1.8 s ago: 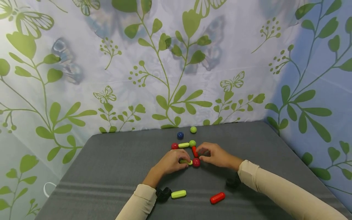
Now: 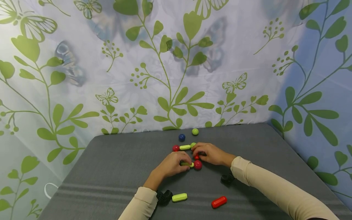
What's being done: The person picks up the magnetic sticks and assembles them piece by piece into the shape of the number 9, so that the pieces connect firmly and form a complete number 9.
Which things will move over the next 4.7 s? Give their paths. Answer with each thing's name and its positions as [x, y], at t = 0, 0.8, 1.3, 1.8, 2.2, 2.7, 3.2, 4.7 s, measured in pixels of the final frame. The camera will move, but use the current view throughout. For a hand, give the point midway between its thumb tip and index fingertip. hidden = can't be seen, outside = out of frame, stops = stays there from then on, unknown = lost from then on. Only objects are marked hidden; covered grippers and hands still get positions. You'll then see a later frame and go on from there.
red magnetic stick: [219, 202] [219, 202] [219, 202] [219, 202] [219, 202] [219, 202] [215, 193] [200, 170]
right hand: [199, 158] [198, 159] [203, 160] [210, 184] [219, 200] [221, 206] [217, 196] [203, 173]

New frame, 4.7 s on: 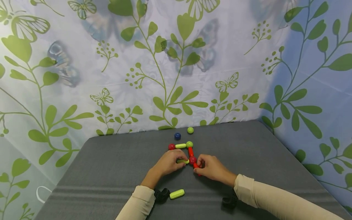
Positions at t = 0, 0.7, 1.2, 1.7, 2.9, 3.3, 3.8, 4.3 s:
lime green magnetic ball: [190, 130] [190, 130] [190, 130] [190, 130] [189, 129] [192, 130] [198, 154] [199, 179]
right hand: [199, 170] [196, 170] [197, 170] [196, 134] [191, 131] [194, 131] [201, 155] [203, 182]

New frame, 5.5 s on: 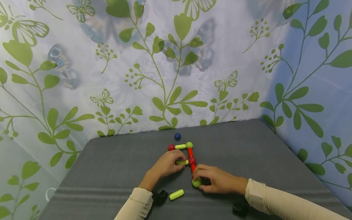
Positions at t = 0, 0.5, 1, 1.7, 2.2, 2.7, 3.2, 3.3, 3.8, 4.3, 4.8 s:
lime green magnetic stick: [177, 194] [177, 194] [176, 192] [180, 182] stops
blue magnetic ball: [177, 136] [177, 136] [177, 136] [177, 136] [177, 136] [177, 136] [177, 136] [177, 136] [177, 136] [175, 137] [171, 142]
left hand: [188, 164] [183, 185] [179, 197] [182, 186] [185, 186] [185, 185] [176, 137] [177, 132] [181, 136] [178, 137] [173, 144]

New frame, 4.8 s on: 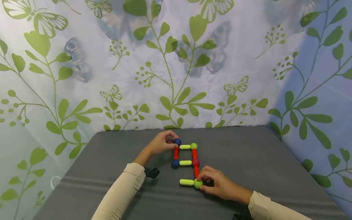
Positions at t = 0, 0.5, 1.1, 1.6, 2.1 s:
blue magnetic ball: [178, 142] [174, 165] [174, 179] [174, 181] [174, 183]
left hand: [179, 144] [175, 167] [177, 180] [177, 182] [177, 184]

